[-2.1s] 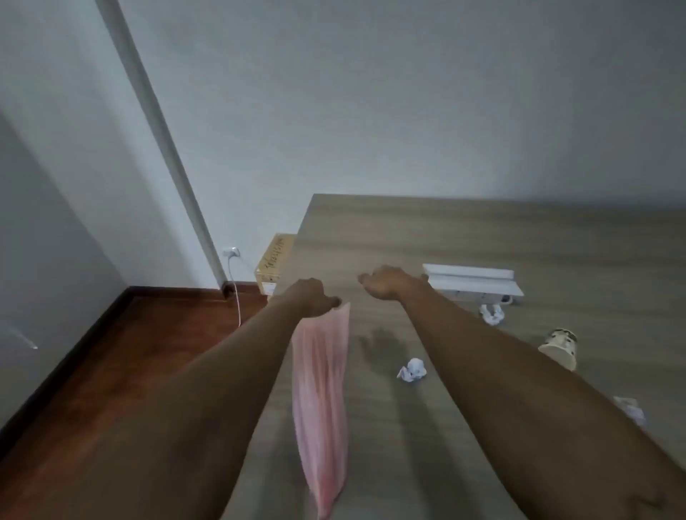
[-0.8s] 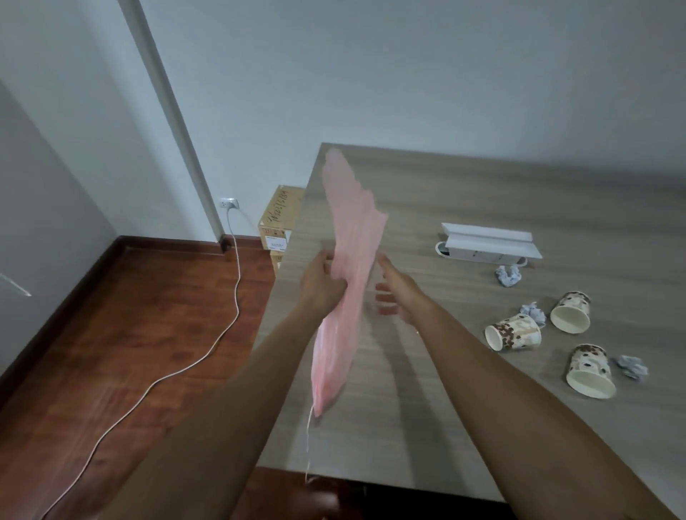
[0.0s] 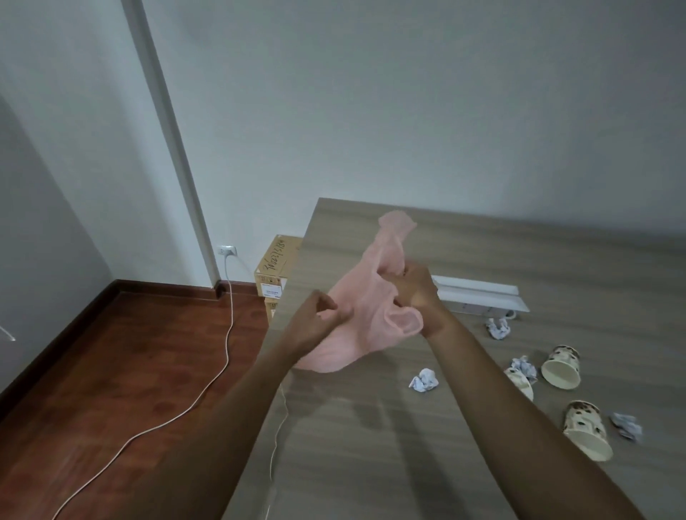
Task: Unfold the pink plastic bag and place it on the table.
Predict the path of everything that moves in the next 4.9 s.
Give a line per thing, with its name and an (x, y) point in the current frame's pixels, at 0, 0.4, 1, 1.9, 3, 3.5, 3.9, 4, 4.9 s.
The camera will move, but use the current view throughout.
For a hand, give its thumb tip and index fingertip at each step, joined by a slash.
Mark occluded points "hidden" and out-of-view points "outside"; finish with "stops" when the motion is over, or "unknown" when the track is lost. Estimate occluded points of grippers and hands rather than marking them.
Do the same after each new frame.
pink plastic bag: (364, 306) (343, 305) (334, 265) (338, 329) (356, 341) (350, 372) (362, 392) (367, 391) (348, 371)
left hand: (357, 307)/(337, 309) (337, 286)/(330, 292) (272, 281)/(278, 270) (230, 270)/(238, 277) (240, 281)/(260, 293) (292, 378)/(287, 351) (345, 379)/(342, 374) (332, 351)/(336, 356) (267, 278)/(242, 257)
right hand: (374, 279)/(380, 283) (364, 279)/(374, 295) (398, 277)/(389, 274) (431, 326)/(441, 302) (472, 330)/(453, 322) (432, 322)/(428, 327) (426, 325)/(423, 331) (433, 324)/(431, 330) (408, 402)/(394, 373)

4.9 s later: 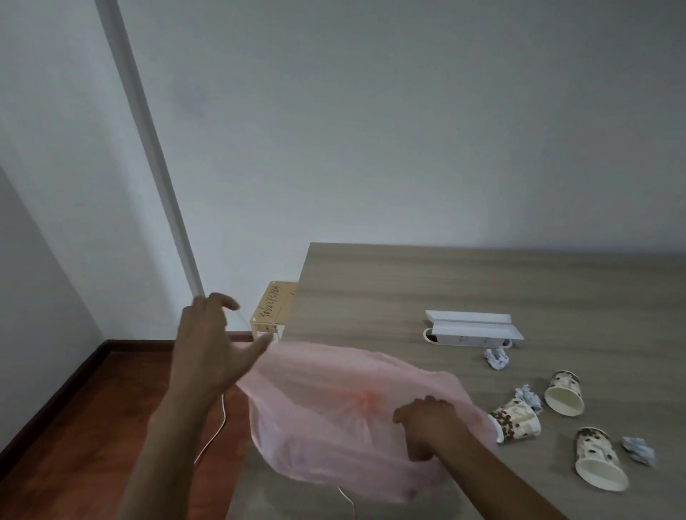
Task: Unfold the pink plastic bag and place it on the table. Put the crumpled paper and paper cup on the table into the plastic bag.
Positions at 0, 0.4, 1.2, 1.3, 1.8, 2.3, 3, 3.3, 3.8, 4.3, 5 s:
pink plastic bag: (354, 418) (370, 446) (386, 487) (391, 497) (385, 475) (375, 489) (373, 472) (421, 477) (477, 490) (512, 508) (523, 516)
crumpled white paper ball: (432, 421) (432, 421) (432, 421) (432, 421) hidden hidden (452, 406) (453, 401) outside stops
patterned paper cup: (516, 422) (516, 422) (516, 422) (516, 422) (516, 422) (516, 422) (516, 422) (516, 422) (516, 422) (520, 422) (514, 472)
left hand: (268, 331)/(244, 313) (294, 464)/(279, 447) (341, 473)/(336, 414) (320, 509)/(346, 419) (382, 432)/(380, 383) (329, 402)/(325, 401) (332, 412)/(331, 414) (393, 395)/(385, 401) (423, 419)/(424, 427) (455, 452)/(461, 457) (452, 439)/(458, 445)
right hand: (416, 445)/(399, 416) (445, 455)/(437, 430) outside/(401, 479) (415, 502)/(406, 445) outside/(378, 470) (439, 392)/(436, 392) (453, 402)/(455, 399) (458, 399)/(469, 388) (516, 422)/(510, 416) (536, 426)/(520, 410) (558, 503)/(545, 456)

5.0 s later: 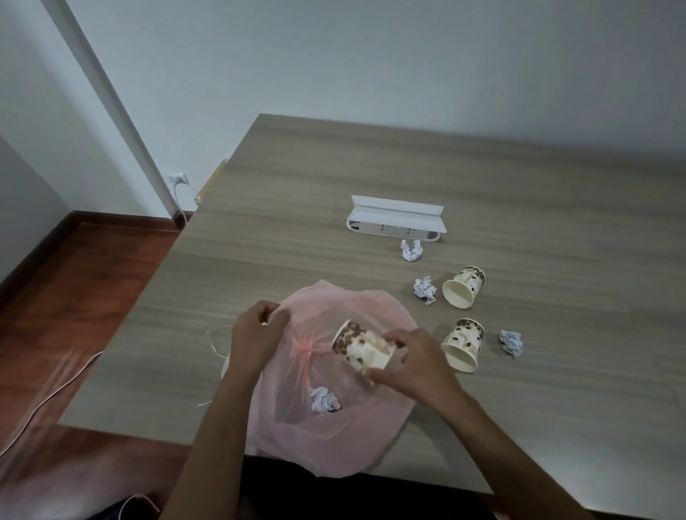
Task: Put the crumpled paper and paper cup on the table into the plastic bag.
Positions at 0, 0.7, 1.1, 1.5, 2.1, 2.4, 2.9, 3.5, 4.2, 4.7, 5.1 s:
pink plastic bag: (330, 381) (345, 384) (342, 382) (328, 378) (360, 350) (380, 354) (392, 357) (395, 362) (419, 366) stops
crumpled white paper ball: (511, 342) (511, 342) (511, 342) (511, 342) (511, 342) (508, 342) (503, 342) (435, 326) (396, 383) stops
patterned paper cup: (363, 347) (385, 343) stops
patterned paper cup: (463, 344) (462, 342) (403, 305) (343, 329) (365, 397) stops
left hand: (284, 313)/(286, 318) (312, 316)/(311, 320) (295, 306)/(298, 307) (287, 305)/(290, 304) (261, 300)/(269, 310) (304, 305)/(305, 325) (317, 313)/(324, 323) (332, 316)/(337, 326) (343, 352)/(353, 357) (339, 371)/(346, 376) (346, 344)/(354, 351)
right hand: (367, 374)/(383, 336) (454, 341)/(482, 362) (398, 324)/(416, 296) (359, 347)/(375, 311) (457, 312)/(455, 309) (470, 317)/(470, 316) (495, 353)/(502, 336) (434, 329)/(435, 317) (455, 286)/(449, 275) (429, 300)/(416, 293) (436, 296)/(437, 280)

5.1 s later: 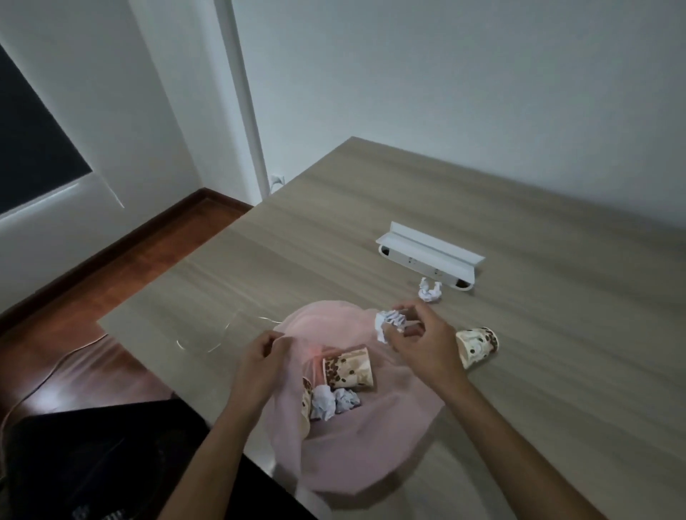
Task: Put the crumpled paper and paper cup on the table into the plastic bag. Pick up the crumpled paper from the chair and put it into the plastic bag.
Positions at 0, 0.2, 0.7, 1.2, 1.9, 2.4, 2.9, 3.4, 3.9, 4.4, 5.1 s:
pink plastic bag: (348, 399) (358, 396) (358, 392) (354, 389) (355, 386) (356, 382) (355, 383) (353, 383) (354, 385) (346, 362) (362, 398)
crumpled white paper ball: (390, 324) (342, 370) (335, 424) (335, 424) (335, 424) (335, 424) (335, 424) (335, 424) (335, 424) hidden hidden
crumpled white paper ball: (430, 291) (430, 291) (430, 291) (430, 291) (430, 291) (422, 283) (408, 306) (352, 374) (359, 399) hidden hidden
patterned paper cup: (476, 345) (476, 345) (461, 346) (468, 352) (328, 355) (329, 367) stops
black office chair: (118, 466) (118, 466) (118, 466) (118, 466) (118, 466) (118, 466) (118, 466) (118, 466) (118, 466) (118, 466) outside
left hand: (287, 341)/(290, 350) (302, 337)/(307, 345) (295, 330)/(299, 339) (286, 327)/(289, 335) (284, 329)/(291, 331) (287, 327)/(292, 329) (285, 328)/(291, 331) (283, 326)/(287, 330) (278, 336)/(282, 339) (244, 326)/(255, 330) (170, 468)/(141, 405)
right hand: (384, 328)/(391, 312) (333, 376)/(331, 351) (470, 357)/(466, 319) (456, 369)/(480, 350) (336, 347)/(346, 344) (406, 288)/(413, 274) (404, 309)/(403, 305) (349, 372)/(346, 350) (440, 386)/(443, 395) (451, 340)/(454, 350) (347, 512)/outside

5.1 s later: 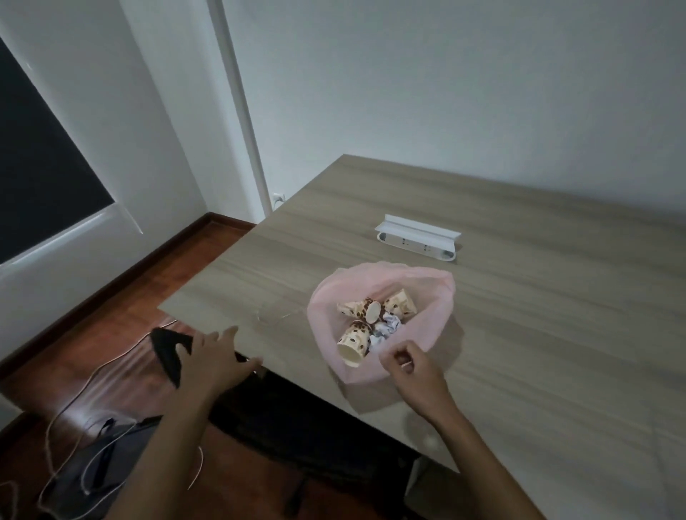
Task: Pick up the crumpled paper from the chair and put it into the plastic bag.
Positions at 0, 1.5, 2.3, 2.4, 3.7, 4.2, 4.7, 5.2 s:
crumpled pale lilac paper: hidden outside (322, 473) (326, 476) (367, 329) stops
crumpled white paper ball: hidden (260, 431) (260, 431) (260, 431) hidden (263, 433) (293, 485) (254, 393)
black office chair: (279, 413) outside (219, 502) stops
left hand: (263, 354)/(234, 324) (161, 499)/(143, 504) (334, 475)/(310, 474) (334, 472)/(311, 469) (272, 367)/(269, 371) (280, 439)/(271, 421) (291, 472)/(288, 475) (269, 381)/(256, 380)
right hand: (381, 356)/(387, 362) outside (409, 328)/(425, 344) (415, 326)/(434, 338) (391, 330)/(394, 327) (384, 340)/(386, 338) (383, 342)/(386, 340) (386, 349)/(386, 347)

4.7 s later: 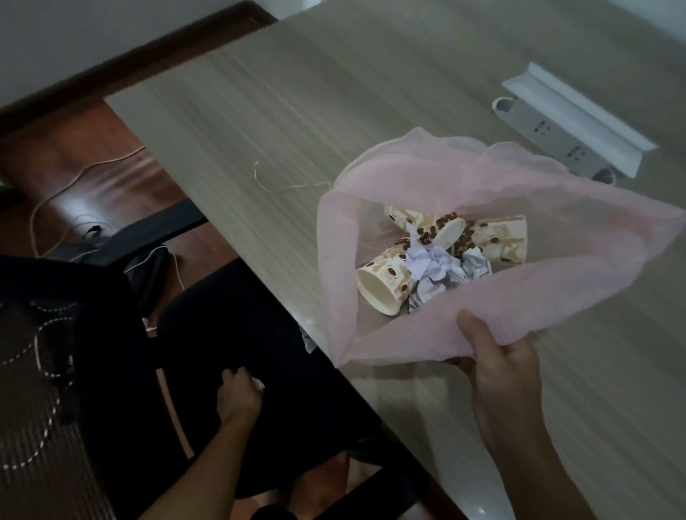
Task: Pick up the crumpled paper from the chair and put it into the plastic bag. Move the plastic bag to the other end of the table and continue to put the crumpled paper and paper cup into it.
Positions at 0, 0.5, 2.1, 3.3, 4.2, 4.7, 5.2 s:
pink plastic bag: (472, 244) (488, 258) (474, 256) (525, 273) (447, 407) stops
crumpled white paper ball: (257, 385) (222, 285) (468, 278) (468, 278) hidden hidden hidden
crumpled white paper scrap: (309, 342) (309, 342) (308, 362) (400, 248) hidden hidden hidden
black office chair: (161, 386) (161, 386) (161, 386) (161, 386) (161, 386) (169, 382) (210, 377)
left hand: (254, 384)/(249, 385) (236, 292)/(216, 281) (300, 354)/(290, 343) (442, 267)/(452, 231) outside outside outside
right hand: (463, 316)/(461, 302) (459, 324)/(460, 322) (464, 334)/(461, 313) (508, 326)/(504, 325) unknown

